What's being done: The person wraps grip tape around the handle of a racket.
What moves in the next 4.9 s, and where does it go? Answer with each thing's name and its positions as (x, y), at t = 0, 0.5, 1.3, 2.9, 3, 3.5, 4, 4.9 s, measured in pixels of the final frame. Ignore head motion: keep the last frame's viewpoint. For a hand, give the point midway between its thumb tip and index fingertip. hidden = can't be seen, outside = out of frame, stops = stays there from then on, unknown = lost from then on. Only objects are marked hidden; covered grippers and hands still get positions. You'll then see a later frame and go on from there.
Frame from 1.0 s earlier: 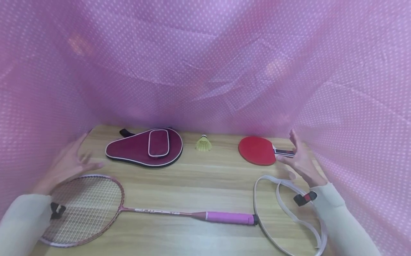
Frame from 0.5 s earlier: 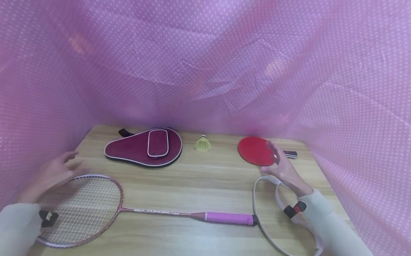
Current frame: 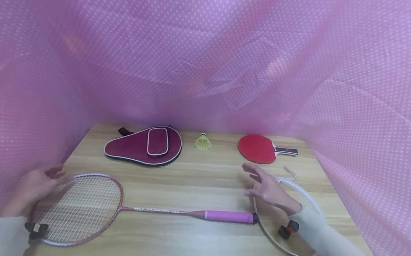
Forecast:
pink badminton racket: (143, 209) (143, 209) (149, 213) (181, 161) (183, 159) (186, 149) (187, 129) (169, 97)
left hand: (64, 171) (64, 181) (65, 183) (83, 138) (83, 135) (78, 118) (83, 100) (186, 139)
right hand: (241, 178) (230, 209) (232, 218) (256, 177) (257, 176) (259, 172) (256, 165) (225, 158)

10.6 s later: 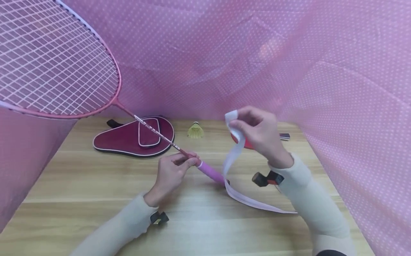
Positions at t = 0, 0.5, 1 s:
white grip tape: (241, 193) (246, 208) hidden
right hand: (229, 121) (198, 159) unknown

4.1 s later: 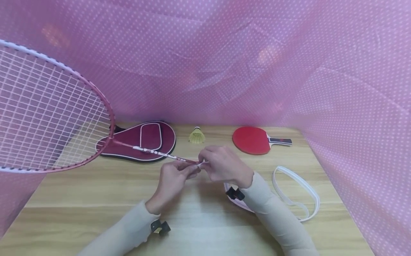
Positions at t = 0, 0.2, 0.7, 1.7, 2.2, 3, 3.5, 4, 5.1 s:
pink badminton racket: (140, 149) (139, 146) (134, 155) (134, 150) (133, 146) (132, 138) (135, 139) (137, 139) (134, 148)
white grip tape: (248, 208) (246, 207) (244, 207) (243, 202) (243, 202) (234, 196) (236, 198) (236, 197) (245, 207)
left hand: (194, 164) (193, 163) (192, 161) (192, 156) (191, 154) (187, 147) (187, 150) (188, 152) (193, 156)
right hand: (199, 163) (197, 161) (194, 163) (196, 154) (194, 152) (188, 149) (196, 150) (196, 148) (196, 156)

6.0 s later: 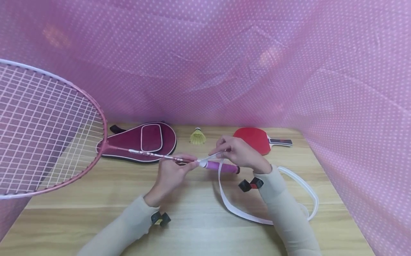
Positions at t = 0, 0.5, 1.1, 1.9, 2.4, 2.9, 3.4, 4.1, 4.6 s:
pink badminton racket: (136, 151) (141, 150) (143, 155) (147, 160) (151, 164) (147, 163) (146, 167) (145, 167) (146, 154)
white grip tape: (254, 218) (257, 223) (267, 236) (268, 239) (277, 244) (271, 238) (274, 239) (270, 239) (269, 237)
left hand: (195, 160) (199, 167) (204, 173) (208, 177) (213, 176) (209, 175) (209, 177) (210, 178) (210, 173)
right hand: (211, 156) (211, 156) (214, 170) (212, 173) (215, 179) (213, 176) (218, 174) (214, 174) (211, 174)

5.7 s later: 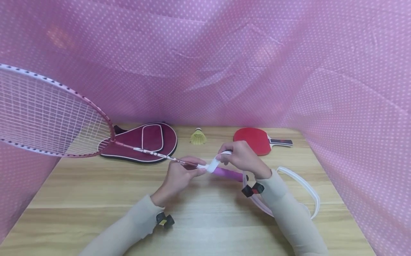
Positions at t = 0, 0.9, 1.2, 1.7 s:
pink badminton racket: (141, 150) (138, 142) (140, 136) hidden
white grip tape: (263, 206) (247, 194) (243, 192) hidden
left hand: (203, 166) (198, 158) (198, 153) unknown
right hand: (214, 158) (203, 155) (202, 152) unknown

